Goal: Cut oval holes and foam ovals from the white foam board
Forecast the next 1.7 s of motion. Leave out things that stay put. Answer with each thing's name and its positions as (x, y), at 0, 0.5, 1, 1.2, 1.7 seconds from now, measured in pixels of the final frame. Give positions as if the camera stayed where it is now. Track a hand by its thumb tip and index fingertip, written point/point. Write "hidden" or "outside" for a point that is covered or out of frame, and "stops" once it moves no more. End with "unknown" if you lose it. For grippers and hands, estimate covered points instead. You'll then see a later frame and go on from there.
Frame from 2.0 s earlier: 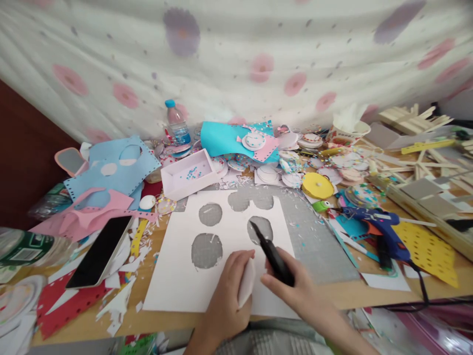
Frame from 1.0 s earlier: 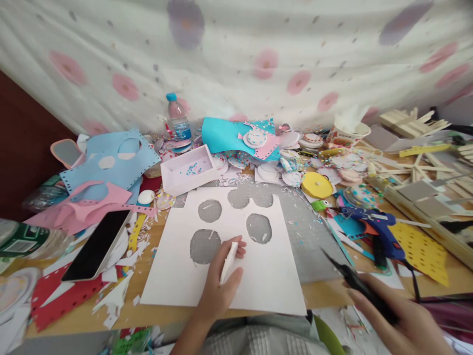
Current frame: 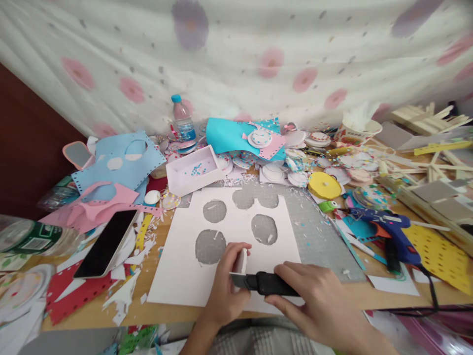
black utility knife: (272, 284) (270, 285) (271, 280) (273, 279) (325, 240)
white foam oval: (242, 266) (240, 267) (240, 265) (241, 265) (260, 260)
left hand: (245, 285)/(251, 249) (248, 276)/(250, 251) (244, 279)/(251, 252) (242, 284)/(250, 253) (262, 264)/(265, 242)
right hand: (267, 294)/(281, 292) (265, 292)/(280, 290) (266, 290)/(280, 286) (267, 284)/(281, 279) (319, 244)/(324, 237)

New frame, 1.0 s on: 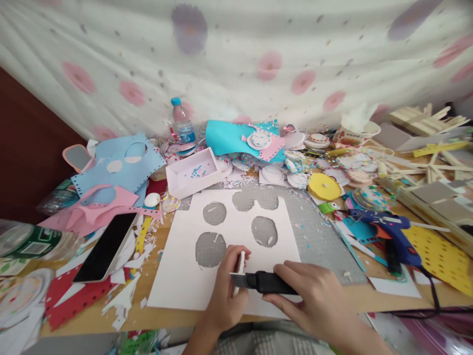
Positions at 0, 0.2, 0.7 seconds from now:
black utility knife: (272, 283) (274, 282) (325, 242)
white foam oval: (240, 268) (241, 268) (261, 263)
left hand: (244, 282)/(251, 256) (243, 287)/(250, 256) (263, 267)/(265, 244)
right hand: (266, 294)/(281, 289) (268, 287)/(282, 283) (319, 246)/(324, 239)

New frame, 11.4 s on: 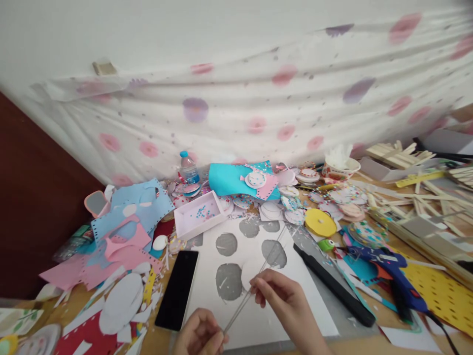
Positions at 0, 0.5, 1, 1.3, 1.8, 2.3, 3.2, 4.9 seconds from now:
thin metal wire: (255, 284) (329, 272) (312, 283) (274, 269) (262, 265) (258, 271) (256, 256) (206, 259)
thin metal wire: (257, 286) (332, 272) (315, 282) (274, 272) (262, 270) (259, 276) (256, 263) hidden
right hand: (256, 278)/(253, 293) (340, 265)/(332, 264) (319, 279)/(312, 278) (271, 277)/(267, 282) (261, 287)/(257, 296) (258, 285)/(255, 293) (255, 298)/(254, 307) unknown

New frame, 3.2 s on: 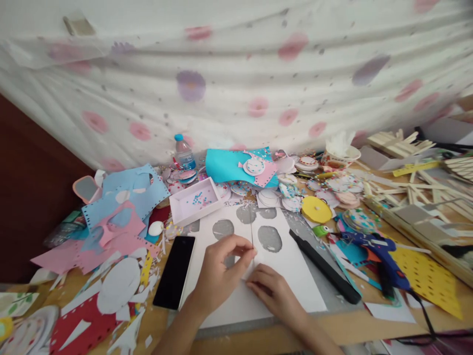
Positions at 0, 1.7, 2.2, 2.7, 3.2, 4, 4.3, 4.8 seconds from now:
thin metal wire: (253, 242) (202, 245) (227, 287) (231, 293) (230, 290) (230, 293) (218, 290) (231, 292)
thin metal wire: (253, 248) hidden (263, 280) (257, 288) (249, 291) (250, 292) (251, 259) (251, 283)
left hand: (251, 249)/(253, 252) (200, 264)/(203, 269) (238, 294)/(244, 311) (241, 290)/(223, 334) (238, 289)/(240, 306) (240, 289)/(242, 304) (241, 257)/(243, 267) (239, 278)/(242, 287)

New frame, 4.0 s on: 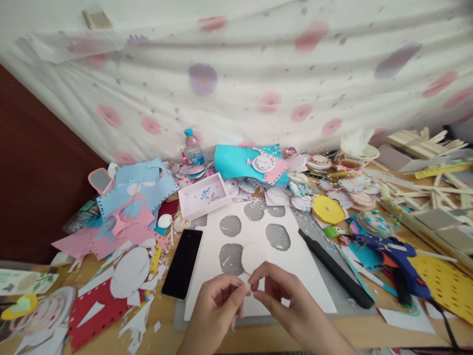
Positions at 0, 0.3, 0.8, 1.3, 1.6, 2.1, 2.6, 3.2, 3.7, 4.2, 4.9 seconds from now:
thin metal wire: (238, 286) (226, 283) (239, 286) (244, 292) (245, 289) (243, 283) (243, 286) (238, 298) (240, 304) (236, 287) (239, 321)
thin metal wire: (259, 287) (260, 255) (260, 278) (264, 293) (263, 291) (260, 285) (263, 289) (310, 285) (315, 284) (319, 274) (300, 306)
left hand: (249, 283)/(250, 298) (250, 252)/(251, 262) (248, 272)/(250, 282) (256, 289)/(256, 301) (255, 285)/(255, 297) (255, 280)/(254, 292) (253, 281)/(253, 294) (247, 295)/(249, 308) (238, 301)/(249, 314) (244, 284)/(246, 296) (231, 319)/(244, 324)
right hand: (254, 290)/(250, 291) (255, 255)/(248, 252) (249, 276)/(249, 276) (254, 293)/(259, 293) (253, 287)/(258, 290) (251, 283)/(254, 286) (258, 287)/(255, 296) (275, 341)/(250, 318) (260, 311)/(263, 305) (264, 289)/(274, 304) (278, 261)/(272, 298)

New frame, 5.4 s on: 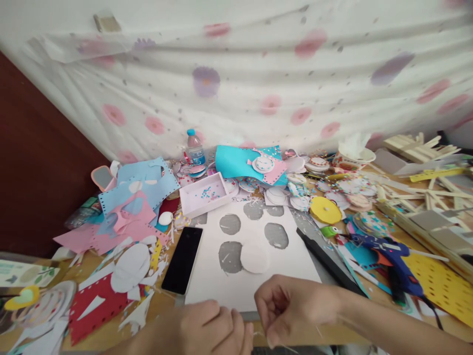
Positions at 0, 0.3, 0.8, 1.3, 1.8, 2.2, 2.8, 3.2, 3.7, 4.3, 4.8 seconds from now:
thin metal wire: (244, 328) (244, 314) (232, 290) (238, 281) (245, 307) (240, 292) (243, 313) (220, 271) (224, 286) (235, 290) (221, 269)
thin metal wire: (299, 318) (315, 291) (319, 277) (317, 278) (315, 272) (313, 276) (322, 276) (282, 274) (282, 301) (281, 281) (280, 295)
left hand: (243, 334)/(249, 330) (246, 313)/(250, 324) (238, 293)/(231, 256) (235, 285)/(246, 285) (252, 315)/(251, 323) (237, 297)/(257, 292) (254, 308)/(249, 326) (222, 278)/(232, 273) (232, 312)/(243, 296) (240, 292)/(240, 301) (226, 288)/(237, 274)
right hand: outside/(271, 333) (266, 316)/(276, 325) (271, 278)/(265, 289) (267, 281)/(265, 291) (277, 289)/(270, 301) (272, 288)/(275, 301) (272, 309)/(280, 314) (272, 263)/(264, 254) (270, 310)/(272, 309) (277, 286)/(267, 277) (264, 301)/(268, 299)

